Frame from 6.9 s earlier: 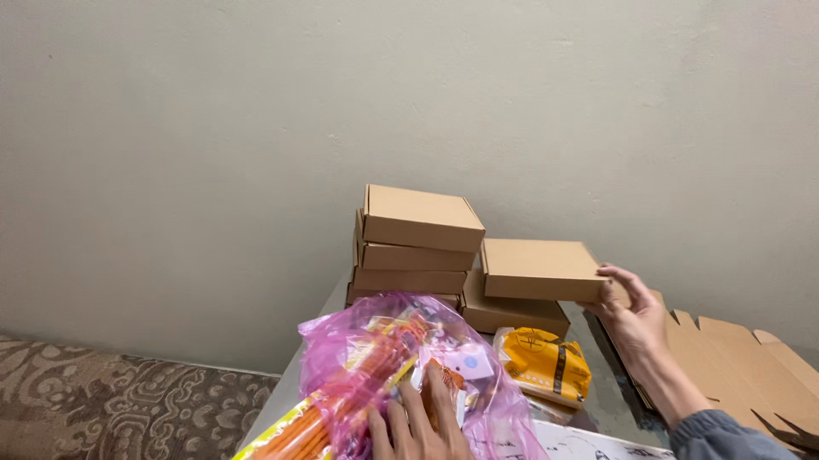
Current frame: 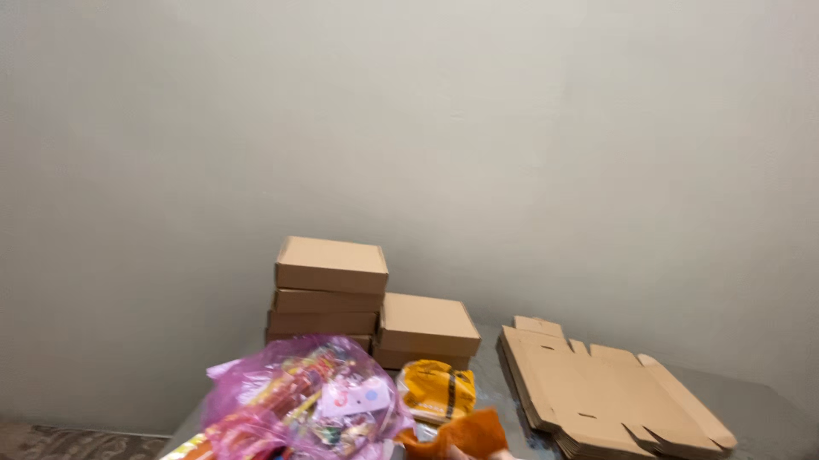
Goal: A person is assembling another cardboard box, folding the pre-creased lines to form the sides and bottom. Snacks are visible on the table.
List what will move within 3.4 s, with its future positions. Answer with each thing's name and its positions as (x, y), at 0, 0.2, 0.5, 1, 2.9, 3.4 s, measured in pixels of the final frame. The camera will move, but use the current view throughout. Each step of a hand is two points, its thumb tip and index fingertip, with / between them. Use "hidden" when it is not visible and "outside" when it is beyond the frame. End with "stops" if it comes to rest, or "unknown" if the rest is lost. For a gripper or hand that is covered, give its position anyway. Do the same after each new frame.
red and orange snack pouch: (454, 447) (382, 430) (353, 415) (340, 428) (360, 457) (360, 457)
right hand: (431, 417)/(432, 406) (397, 398)/(399, 398) (352, 374)/(358, 392) (333, 395)/(354, 412) outside/(621, 442) outside/(679, 453)

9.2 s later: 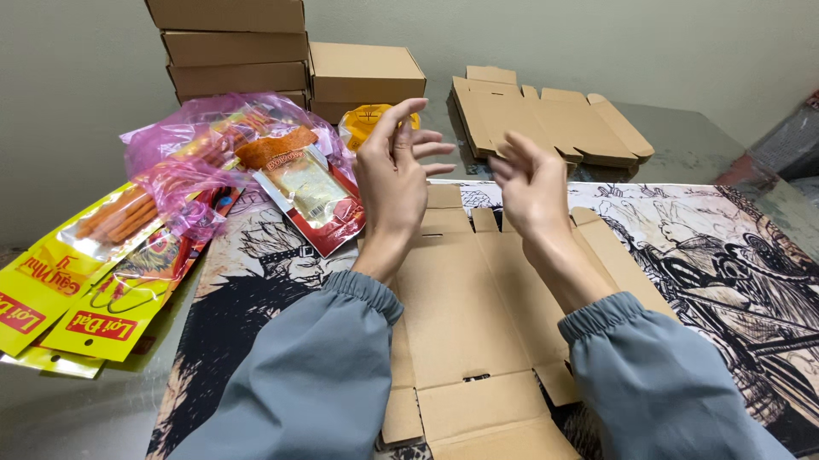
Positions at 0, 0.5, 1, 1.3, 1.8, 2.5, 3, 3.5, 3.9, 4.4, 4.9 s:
flat cardboard box blank: (493, 307) (511, 318) (518, 410) (490, 395) (499, 374) (515, 362) (514, 336) stops
left hand: (403, 120)/(423, 98) (407, 143)/(414, 85) (444, 140)/(457, 100) (459, 158)/(466, 138) (473, 211)/(458, 183) (476, 223)/(460, 187) (462, 221)/(456, 195) (458, 221)/(445, 187) (472, 227)/(449, 190) stops
right hand: (513, 166)/(507, 137) (545, 226)/(575, 196) (484, 277)/(482, 216) (457, 245)/(443, 204) (525, 202)/(535, 189) (510, 206)/(517, 192) (523, 219)/(528, 202) (519, 207)/(518, 187) (515, 204)/(519, 184) (513, 203)/(522, 186) (520, 207)/(525, 197)

